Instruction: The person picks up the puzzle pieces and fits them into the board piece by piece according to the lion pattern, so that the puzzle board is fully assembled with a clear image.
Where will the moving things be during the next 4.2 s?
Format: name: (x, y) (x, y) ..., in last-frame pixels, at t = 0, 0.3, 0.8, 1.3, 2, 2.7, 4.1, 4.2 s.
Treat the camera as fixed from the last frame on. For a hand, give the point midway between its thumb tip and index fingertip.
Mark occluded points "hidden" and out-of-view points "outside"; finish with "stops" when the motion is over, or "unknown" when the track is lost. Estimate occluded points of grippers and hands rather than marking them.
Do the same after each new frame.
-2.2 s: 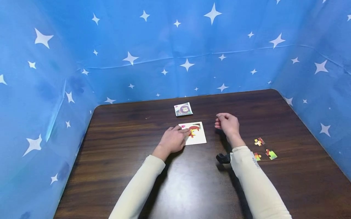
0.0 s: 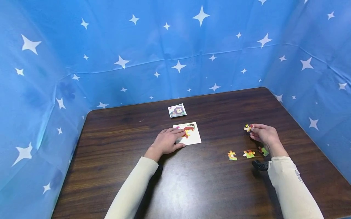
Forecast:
red, yellow and white puzzle piece: (248, 128) (240, 121) (223, 121) (204, 124) (194, 130) stops
right hand: (241, 126) (234, 119) (219, 118) (201, 121) (191, 125) (189, 127) stops

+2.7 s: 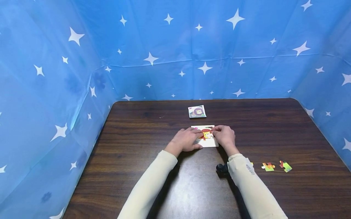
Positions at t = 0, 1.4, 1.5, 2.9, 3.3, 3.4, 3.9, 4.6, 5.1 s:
orange and yellow corner puzzle piece with green edge: (252, 164) (252, 164) (252, 164) (252, 164) (252, 164) (250, 167) (251, 165) (244, 150) (213, 138)
right hand: (207, 129) (208, 132) (208, 132) (236, 147) (239, 155) (240, 157) (240, 157) (236, 142) (208, 131)

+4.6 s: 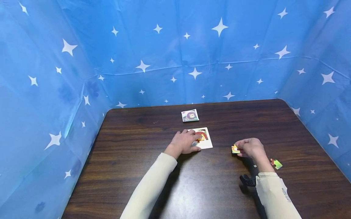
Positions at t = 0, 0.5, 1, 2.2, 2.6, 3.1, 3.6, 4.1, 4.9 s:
orange and yellow corner puzzle piece with green edge: (236, 150) (206, 140) (194, 143) stops
left hand: (195, 140) (188, 140) (187, 138) (186, 141) stops
right hand: (229, 143) (201, 134) (190, 136) (190, 136) (190, 135) (191, 134) (209, 131) (240, 140) (249, 159)

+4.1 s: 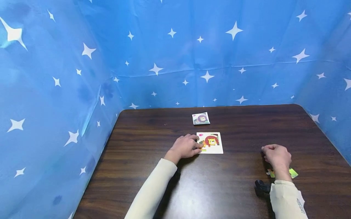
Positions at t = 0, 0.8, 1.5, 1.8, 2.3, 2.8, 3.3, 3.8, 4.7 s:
green and orange edge puzzle piece with white tab: (271, 173) (273, 174) (271, 170) (269, 168) (267, 167) (260, 155) (234, 145) (211, 144) (208, 147)
right hand: (253, 146) (262, 166) (260, 164) (259, 161) (258, 158) (253, 146) (229, 137) (207, 138) (205, 141)

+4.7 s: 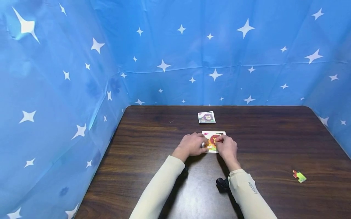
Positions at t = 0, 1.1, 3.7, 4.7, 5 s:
green corner puzzle piece with red tip: (299, 176) (299, 176) (297, 172) (251, 145) (234, 144)
right hand: (210, 140) (212, 138) (288, 170) (246, 142) (230, 141)

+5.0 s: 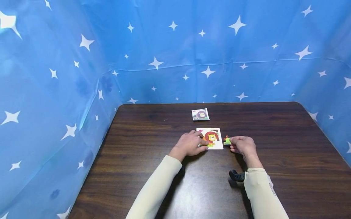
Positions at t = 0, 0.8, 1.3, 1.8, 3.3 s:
green corner puzzle piece with red tip: (227, 141) (217, 143) (217, 144) (216, 144) hidden
right hand: (223, 138) (214, 140) stops

